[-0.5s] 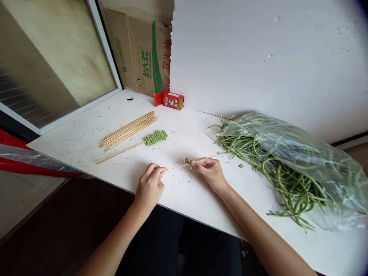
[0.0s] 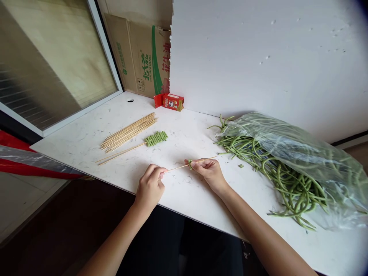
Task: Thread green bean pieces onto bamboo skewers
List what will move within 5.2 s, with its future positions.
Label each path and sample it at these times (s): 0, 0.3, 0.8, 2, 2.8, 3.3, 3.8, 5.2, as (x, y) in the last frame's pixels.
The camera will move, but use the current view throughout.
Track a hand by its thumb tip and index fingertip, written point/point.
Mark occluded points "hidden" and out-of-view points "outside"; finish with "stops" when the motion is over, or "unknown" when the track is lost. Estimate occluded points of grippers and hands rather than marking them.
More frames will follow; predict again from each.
single bamboo skewer: (179, 167) (179, 167) (174, 163) hidden (153, 157) (155, 157) stops
short green bean piece: (190, 163) (190, 164) (185, 156) hidden (165, 151) stops
long green bean: hidden hidden hidden hidden outside hidden (311, 139) (234, 159)
right hand: (191, 164)/(191, 167) (191, 164)/(191, 166) (197, 160)/(192, 157) (306, 201)/(308, 192) outside unknown

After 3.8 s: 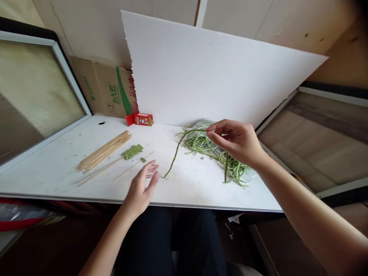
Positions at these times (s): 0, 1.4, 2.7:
long green bean: (198, 131) (190, 152) (172, 151)
left hand: (159, 175)/(157, 163) (186, 162)/(190, 157) (190, 154)/(192, 155)
right hand: (208, 135)/(207, 134) (194, 149)/(193, 148) (195, 155)/(194, 154)

